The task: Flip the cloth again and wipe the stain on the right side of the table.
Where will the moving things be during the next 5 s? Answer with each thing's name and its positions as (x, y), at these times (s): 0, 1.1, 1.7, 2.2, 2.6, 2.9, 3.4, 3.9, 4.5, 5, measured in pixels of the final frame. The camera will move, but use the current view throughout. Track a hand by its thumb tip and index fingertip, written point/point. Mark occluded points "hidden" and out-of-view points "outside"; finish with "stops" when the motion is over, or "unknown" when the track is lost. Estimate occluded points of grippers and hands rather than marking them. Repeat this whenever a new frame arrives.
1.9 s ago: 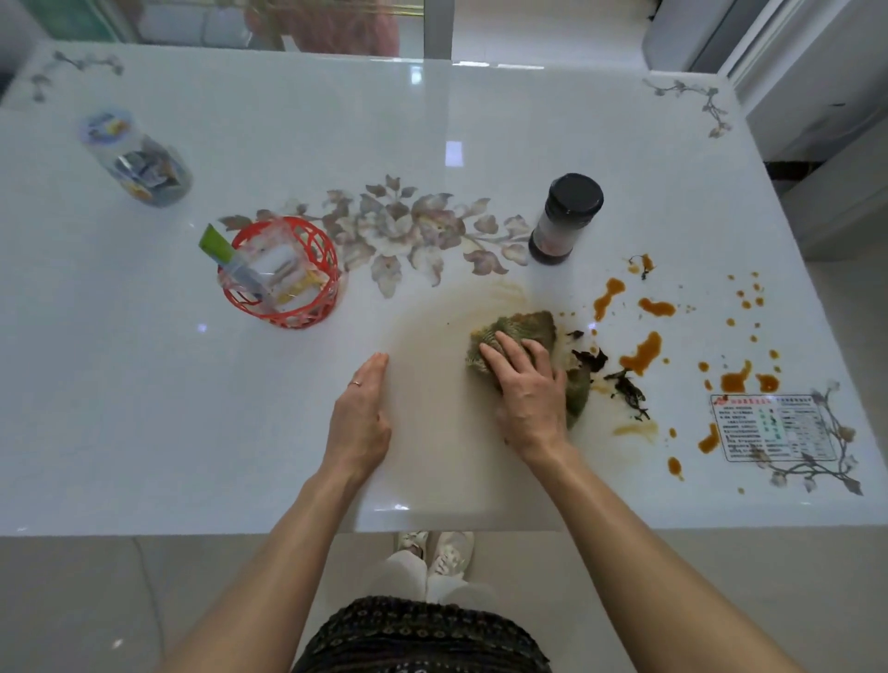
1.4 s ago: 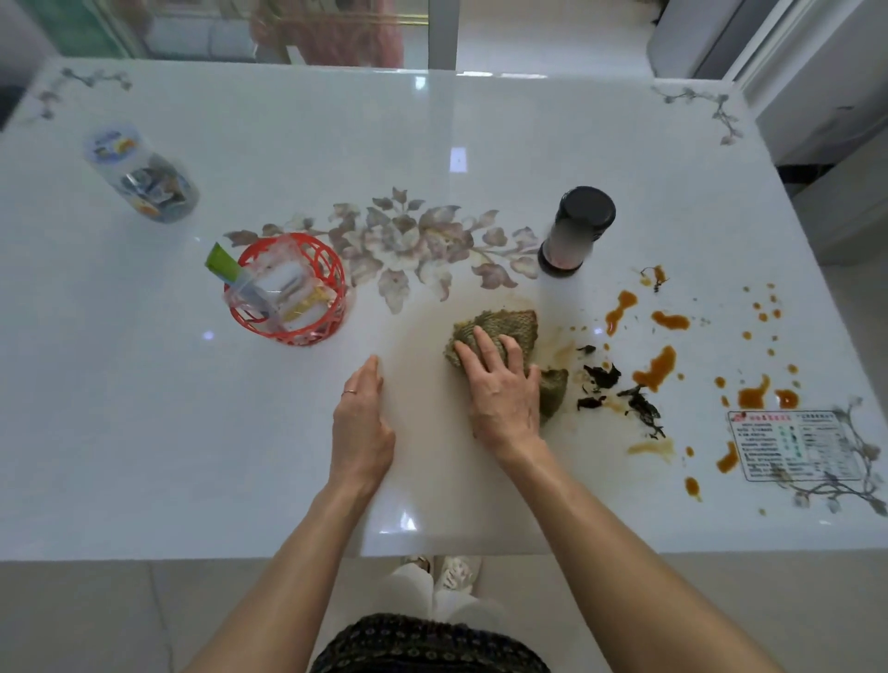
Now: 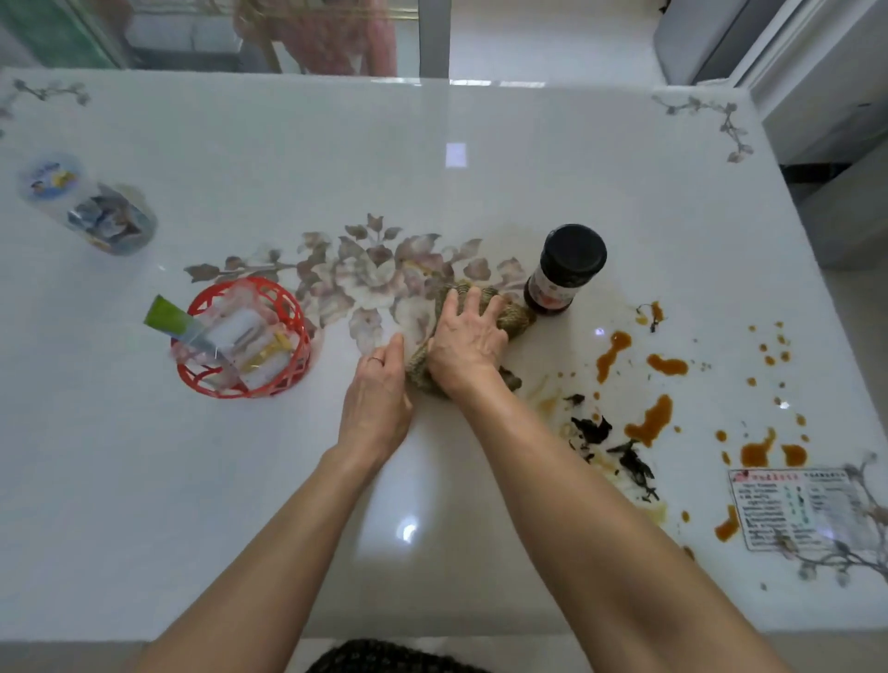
olive green cloth: (469, 337) (462, 345) (504, 371) (550, 409) (554, 445) (577, 436) (561, 474) (506, 517) (587, 517) (691, 500)
clump of dark tea leaves: (612, 448) (612, 448) (612, 448) (619, 448) (627, 449) (643, 446) (640, 446) (640, 446) (640, 446) (657, 424)
left hand: (382, 383)/(390, 329) (358, 340)/(359, 288) (413, 359)/(417, 301) (443, 398)/(457, 335) (453, 435)/(471, 370) (451, 450)/(474, 388) (442, 460)/(467, 399) (438, 448)/(466, 396) (449, 475)/(475, 410) (471, 489)/(475, 416)
right hand: (444, 334)/(459, 287) (443, 336)/(465, 285) (492, 364)/(506, 310) (517, 412)/(524, 349) (515, 473)/(511, 399) (545, 452)/(529, 384) (526, 505)/(498, 455) (472, 553)/(443, 527) (582, 564)/(534, 524) (683, 537)/(638, 488)

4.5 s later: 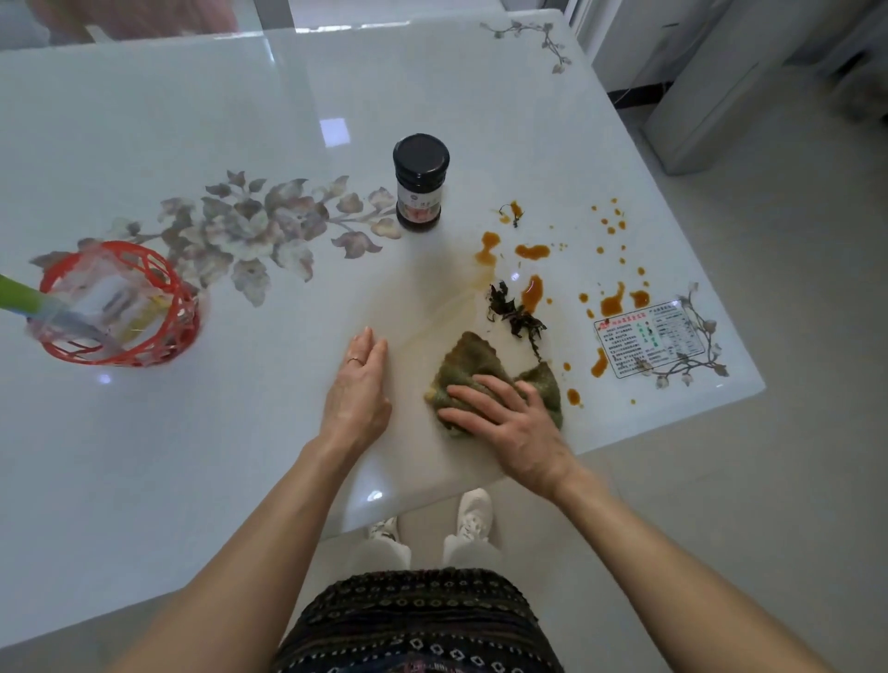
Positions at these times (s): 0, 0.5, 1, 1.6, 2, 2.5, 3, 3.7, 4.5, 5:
olive green cloth: (490, 389) (569, 352) (544, 394) (458, 355) (445, 349) (507, 324) (500, 296) (499, 258) (472, 281) (491, 230)
clump of dark tea leaves: (515, 314) (529, 297) (530, 299) (530, 299) (530, 299) (546, 305) (552, 288) (555, 276) (550, 271) (541, 242)
left hand: (363, 387)/(374, 326) (386, 394)/(375, 331) (390, 396)/(379, 336) (369, 386)/(351, 333) (351, 392)/(332, 339) (373, 395)/(360, 335) (428, 330)/(415, 281) (430, 336)/(417, 288) (405, 330)/(400, 288) (437, 298)/(433, 257)
right hand: (495, 428)/(448, 408) (569, 384)/(527, 356) (551, 425)/(498, 414) (458, 388)/(404, 370) (445, 379)/(399, 351) (487, 348)/(461, 295) (476, 306)/(452, 265) (490, 269)/(464, 224) (454, 299)/(424, 253) (479, 232)/(459, 199)

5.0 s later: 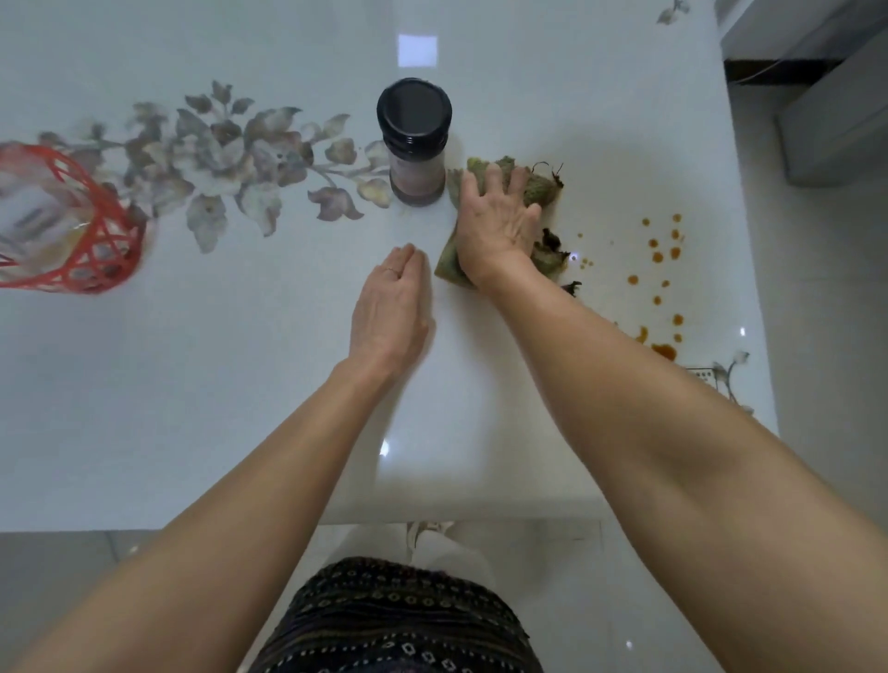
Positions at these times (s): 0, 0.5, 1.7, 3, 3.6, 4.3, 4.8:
olive green cloth: (501, 222) (518, 208) (541, 244) (445, 260) (498, 281) (509, 341) (545, 379)
clump of dark tea leaves: (556, 254) (565, 227) hidden (575, 350) (575, 350) (575, 350) (595, 361)
left hand: (400, 295)/(412, 244) (404, 296)/(414, 239) (415, 285)/(421, 229) (385, 283)/(382, 244) (359, 307)/(375, 254) (387, 349)/(408, 297) (446, 386)/(466, 334)
right hand: (483, 222)/(472, 174) (496, 208)/(498, 163) (526, 244)/(517, 191) (421, 258)/(408, 213) (496, 275)/(480, 225) (492, 380)/(468, 329) (518, 426)/(495, 374)

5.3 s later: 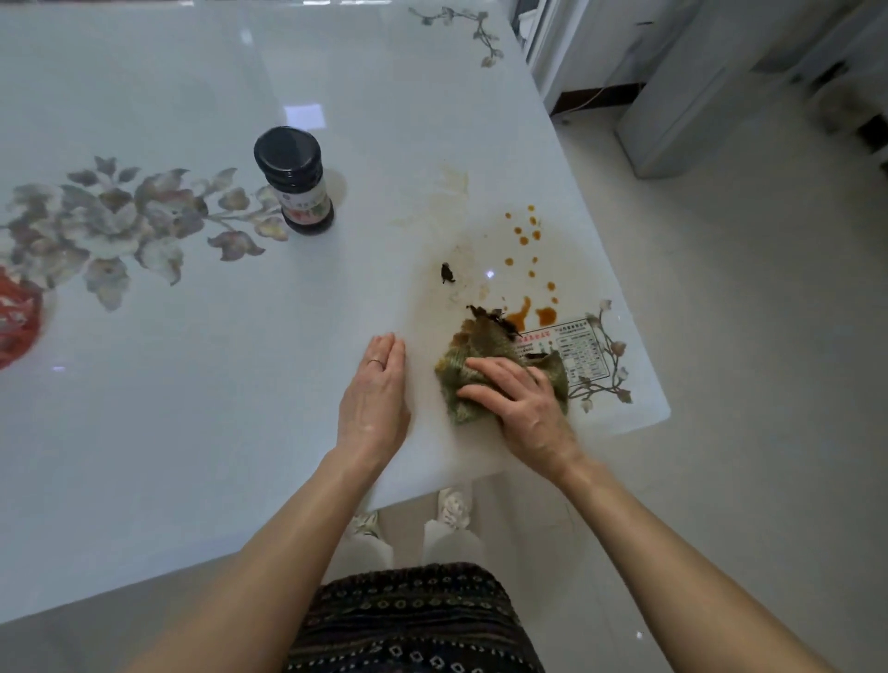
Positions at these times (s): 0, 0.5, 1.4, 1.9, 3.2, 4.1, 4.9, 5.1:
olive green cloth: (497, 372) (562, 335) (551, 341) (525, 338) (457, 308) (456, 278) (425, 245) (417, 230)
clump of dark tea leaves: (495, 319) (518, 293) (534, 266) stops
left hand: (379, 379)/(389, 321) (423, 371)/(421, 318) (433, 374)/(425, 315) (432, 368)/(425, 311) (404, 348)/(393, 300) (373, 318)/(365, 280) (352, 268)/(340, 241) (353, 275)/(345, 234)
right hand: (499, 410)/(465, 389) (564, 361)/(528, 342) (552, 372)/(524, 351) (525, 369)/(495, 348) (442, 342)/(419, 305) (439, 300)/(414, 244) (403, 262)/(380, 215) (398, 242)/(376, 192)

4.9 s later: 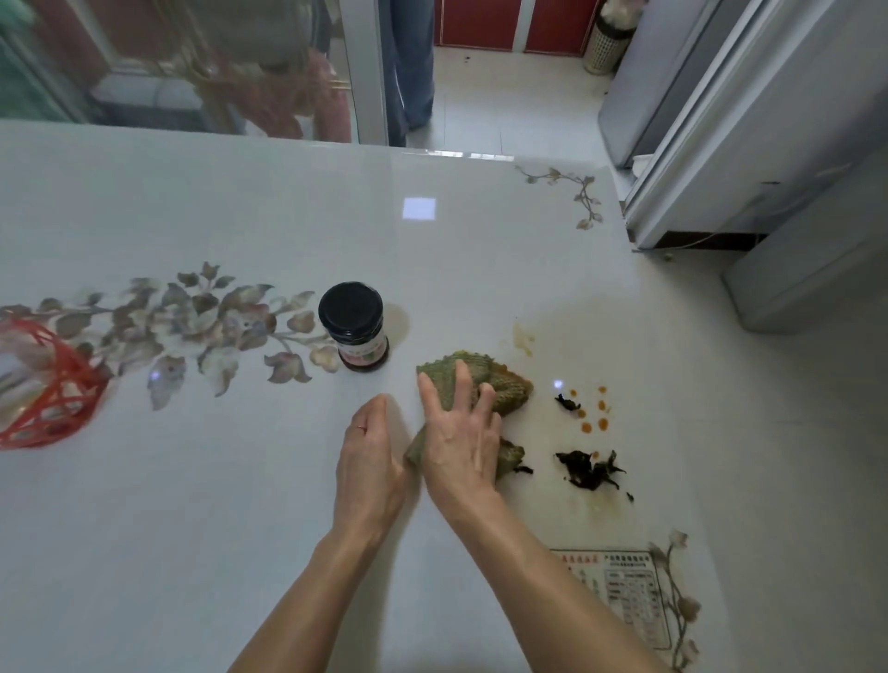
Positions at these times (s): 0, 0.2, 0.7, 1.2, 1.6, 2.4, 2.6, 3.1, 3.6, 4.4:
olive green cloth: (470, 412) (467, 389) (509, 338) (534, 364) (557, 387) (605, 431) (579, 475) (578, 479) (576, 469) (566, 483)
clump of dark tea leaves: (590, 469) (590, 469) (590, 469) (590, 469) (590, 469) (633, 491) (638, 544) (666, 537) stops
left hand: (383, 430)/(381, 393) (384, 433)/(390, 385) (402, 415)/(417, 364) (415, 415)/(433, 364) (434, 426)/(452, 368) (451, 426)/(459, 379) (483, 435)/(458, 385) (519, 494)/(483, 429) (467, 519)/(423, 457) (481, 537)/(433, 474)
right hand: (443, 425)/(431, 370) (444, 398)/(435, 343) (488, 343)/(499, 292) (515, 352)/(538, 315) (545, 374)/(567, 337) (584, 425)/(616, 385) (531, 500)/(546, 419) (550, 512)/(535, 442) (558, 498)/(530, 444) (537, 533)/(513, 466)

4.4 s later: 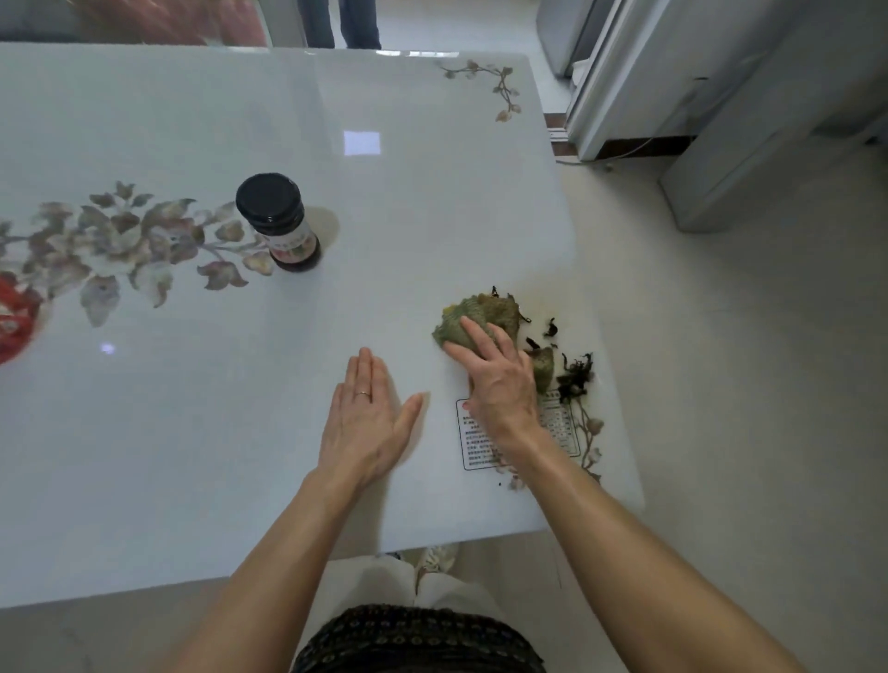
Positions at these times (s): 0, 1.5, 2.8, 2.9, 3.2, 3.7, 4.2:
olive green cloth: (493, 347) (596, 387) (598, 348) (583, 354) (553, 357) (506, 356) (485, 327)
clump of dark tea leaves: (576, 376) (628, 354) hidden hidden hidden hidden hidden
left hand: (417, 391)/(373, 351) (480, 401)/(450, 361) (441, 383)/(459, 324) (438, 385)/(456, 323) (434, 377)/(445, 321) (418, 381)/(425, 318) (431, 337)/(426, 286)
right hand: (472, 392)/(445, 338) (588, 422)/(558, 380) (588, 374)/(571, 324) (569, 380)/(556, 331) (542, 392)/(523, 342) (492, 390)/(468, 344) (450, 338)/(450, 290)

